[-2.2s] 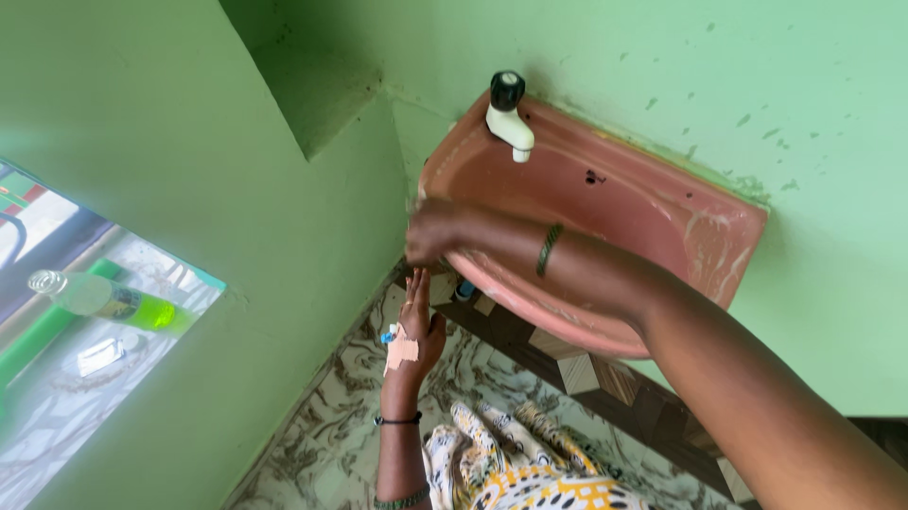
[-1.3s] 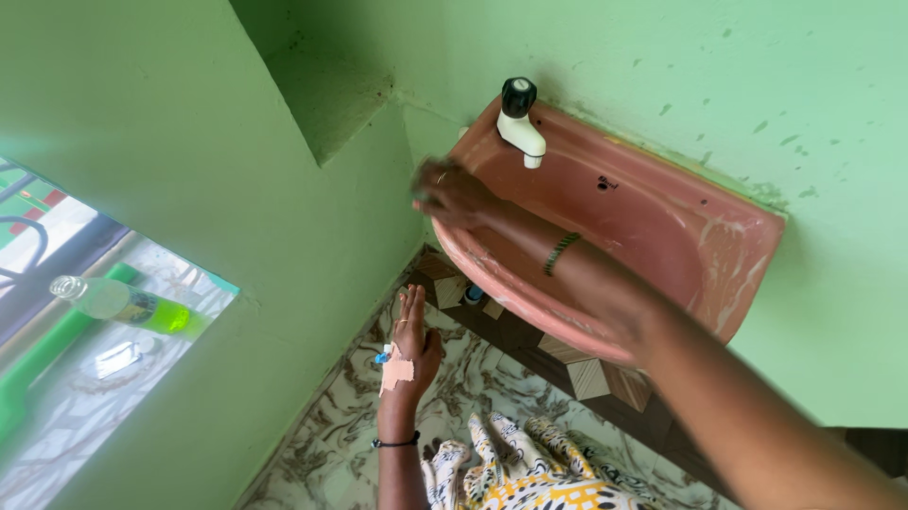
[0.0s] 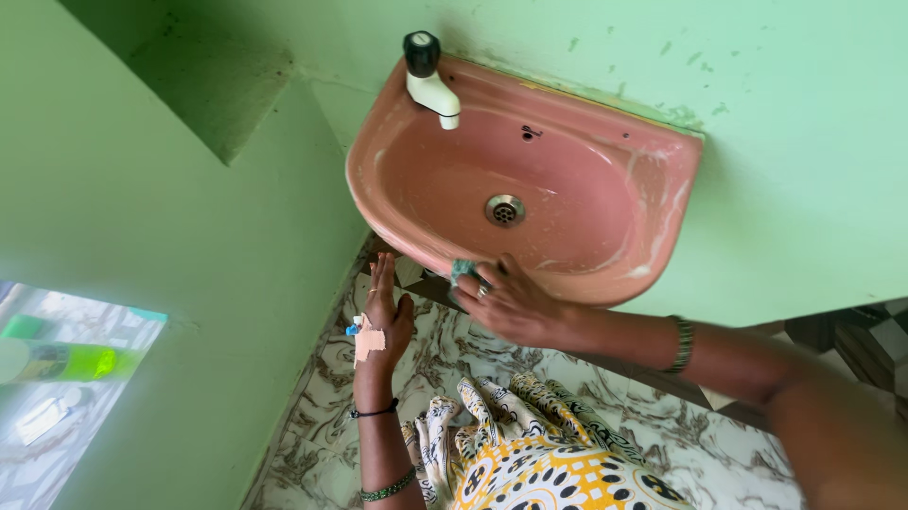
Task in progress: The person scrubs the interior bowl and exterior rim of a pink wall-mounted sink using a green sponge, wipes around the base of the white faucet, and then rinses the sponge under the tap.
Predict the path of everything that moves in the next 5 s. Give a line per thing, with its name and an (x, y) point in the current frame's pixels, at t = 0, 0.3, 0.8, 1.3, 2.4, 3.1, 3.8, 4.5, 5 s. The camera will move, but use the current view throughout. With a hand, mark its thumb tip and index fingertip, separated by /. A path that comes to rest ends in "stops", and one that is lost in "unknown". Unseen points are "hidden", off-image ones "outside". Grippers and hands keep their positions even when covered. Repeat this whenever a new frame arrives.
green scrub sponge: (464, 272) (484, 256) hidden hidden (593, 287) (567, 305) (637, 255) (632, 294) (487, 276)
left hand: (403, 298)/(387, 256) (403, 300)/(389, 256) (404, 298)/(387, 255) (403, 297)/(385, 253) (392, 303)/(379, 260) (402, 306)/(392, 264) (484, 293)/(497, 254) (498, 297)/(507, 258) (433, 286)/(435, 239)
right hand: (475, 318)/(458, 284) (483, 262)/(499, 271) (512, 275)/(538, 296) (505, 255)/(527, 278) (575, 260)/(584, 274) (530, 323)/(556, 295) (617, 267)/(642, 230) (583, 324)/(591, 285) (491, 305)/(458, 283)

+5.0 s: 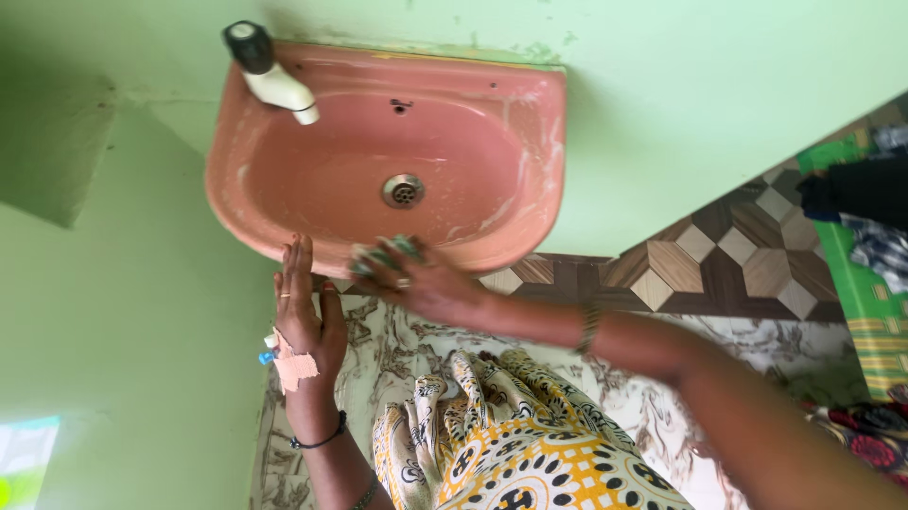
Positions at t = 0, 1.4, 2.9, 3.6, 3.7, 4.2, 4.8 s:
green scrub sponge: (383, 256) (493, 257) (490, 151) (495, 162) (480, 230) (463, 196) (379, 104)
left hand: (321, 289)/(304, 239) (356, 285)/(346, 236) (386, 280)/(373, 242) (388, 279)/(376, 242) stops
right hand: (398, 285)/(354, 274) (480, 292)/(469, 271) (489, 176)/(493, 127) (513, 220)/(514, 213) (479, 250)/(474, 246) (465, 209)/(443, 194) (408, 135)/(380, 119)

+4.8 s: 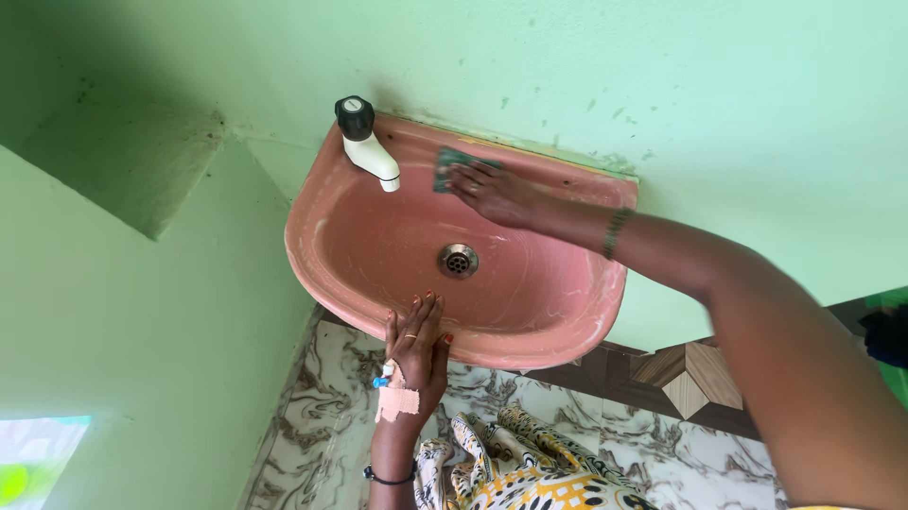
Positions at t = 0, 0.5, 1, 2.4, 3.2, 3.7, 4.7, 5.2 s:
green scrub sponge: (454, 169) (510, 158) hidden (401, 130) (391, 118) (407, 119) (388, 113) (407, 135)
left hand: (440, 337)/(438, 300) (436, 338)/(432, 298) (438, 339)/(428, 298) (323, 237)/(310, 200) (333, 197)/(318, 164) (323, 193)/(314, 160) (322, 190)/(312, 157) (324, 186)/(313, 154)
right hand: (475, 199)/(452, 182) (507, 176)/(495, 158) (561, 187)/(557, 173) (423, 167)/(392, 140) (403, 171)/(383, 131) (417, 180)/(404, 134) (399, 172)/(378, 136) (433, 170)/(396, 144)

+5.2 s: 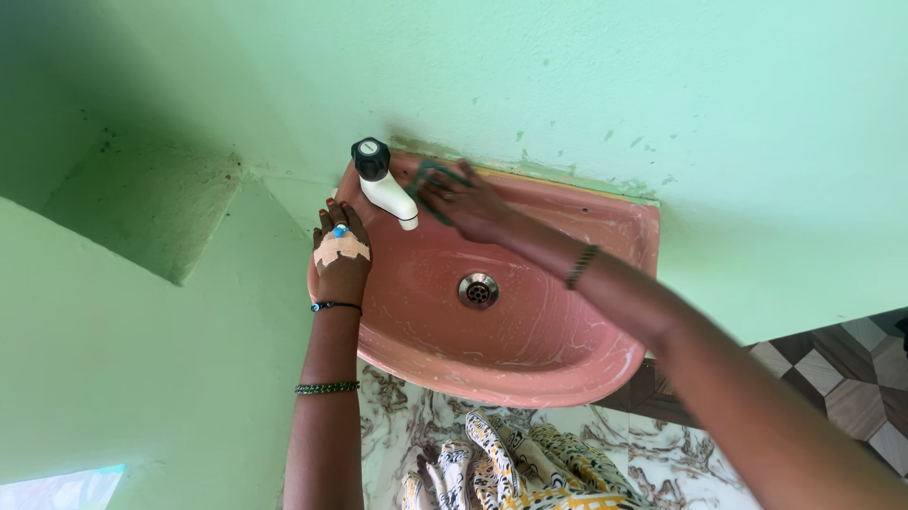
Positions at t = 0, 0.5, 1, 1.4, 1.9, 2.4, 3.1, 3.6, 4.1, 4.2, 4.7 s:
green scrub sponge: (431, 181) (424, 172) (427, 173) (436, 176) (448, 178) (488, 191) (543, 206) (457, 192) (434, 220) (404, 233) (522, 351)
right hand: (457, 214)/(421, 191) (443, 215)/(405, 185) (440, 208)/(409, 188) (450, 213)/(416, 189) (465, 207)/(437, 196) (487, 230)/(476, 199) (546, 258)/(522, 214) (473, 233)/(451, 214) (460, 251)/(446, 246) (438, 254)/(412, 245) (509, 355)/(500, 342)

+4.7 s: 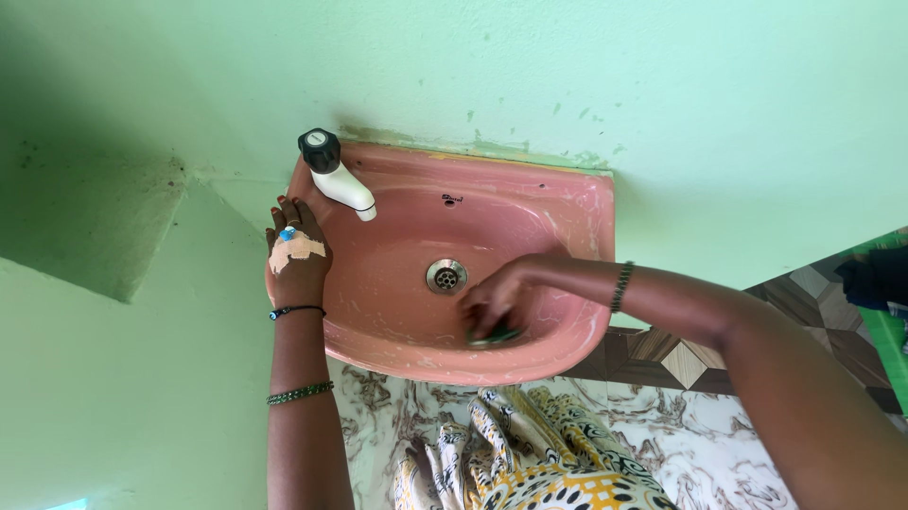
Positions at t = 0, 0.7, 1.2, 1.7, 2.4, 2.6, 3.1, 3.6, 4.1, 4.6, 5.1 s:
green scrub sponge: (494, 333) (395, 331) (418, 250) (427, 240) (311, 234) (292, 238) (278, 212) (269, 222) (272, 214) (278, 178) (278, 225)
left hand: (310, 235)/(296, 202) (308, 241)/(292, 209) (308, 240)/(294, 204) (309, 240)/(296, 205) (286, 249)/(293, 217) (280, 274)/(274, 236) (272, 302)/(263, 263) (302, 310)/(287, 279) (312, 312)/(291, 283) (318, 309)/(292, 281) (308, 301)/(285, 264)
right hand: (481, 339)/(472, 326) (386, 338)/(364, 323) (405, 281)/(382, 263) (409, 285)/(391, 276) (344, 263)/(316, 223) (297, 284)/(290, 244) (289, 255)/(284, 224) (284, 250)/(277, 227) (298, 234)/(292, 213) (311, 209)/(312, 195) (282, 244)/(273, 212)

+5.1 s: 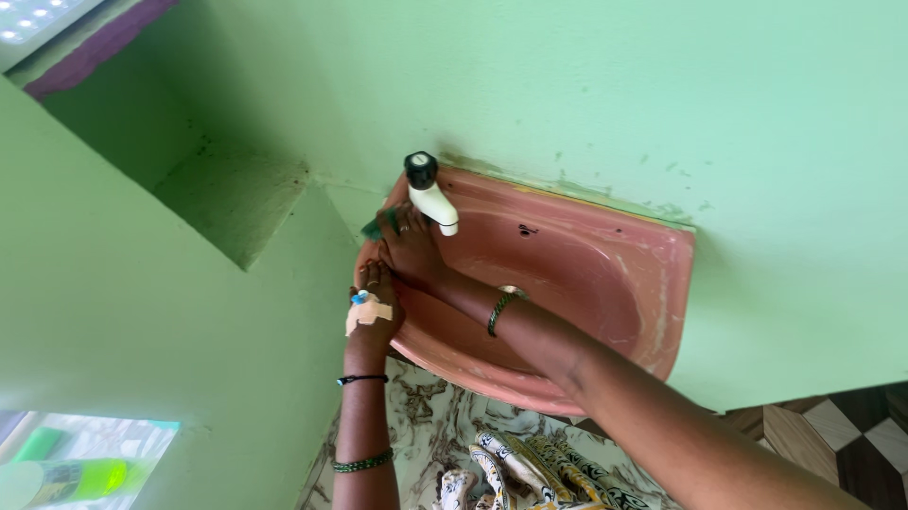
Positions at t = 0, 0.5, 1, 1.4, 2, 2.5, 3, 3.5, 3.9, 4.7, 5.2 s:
green scrub sponge: (382, 224) (409, 219) (414, 212) (419, 210) (428, 228) (423, 212) (411, 351) (464, 354) (465, 201) (421, 182) (395, 182)
left hand: (392, 295)/(379, 260) (389, 296)/(378, 266) (385, 302)/(374, 272) (389, 299)/(377, 272) (392, 317)/(376, 289) (415, 336)/(389, 311) (485, 376)/(459, 352) (470, 392)/(460, 374) (481, 372)/(446, 356) (495, 369)/(455, 353) (492, 367)/(449, 354)
right hand: (382, 241)/(380, 212) (426, 218)/(409, 207) (420, 220)/(414, 198) (417, 216)/(416, 204) (433, 241)/(420, 232) (429, 234)/(415, 225) (418, 359)/(391, 347) (480, 358)/(454, 344) (451, 213)/(454, 191) (414, 194)/(400, 161) (404, 193)/(409, 176)

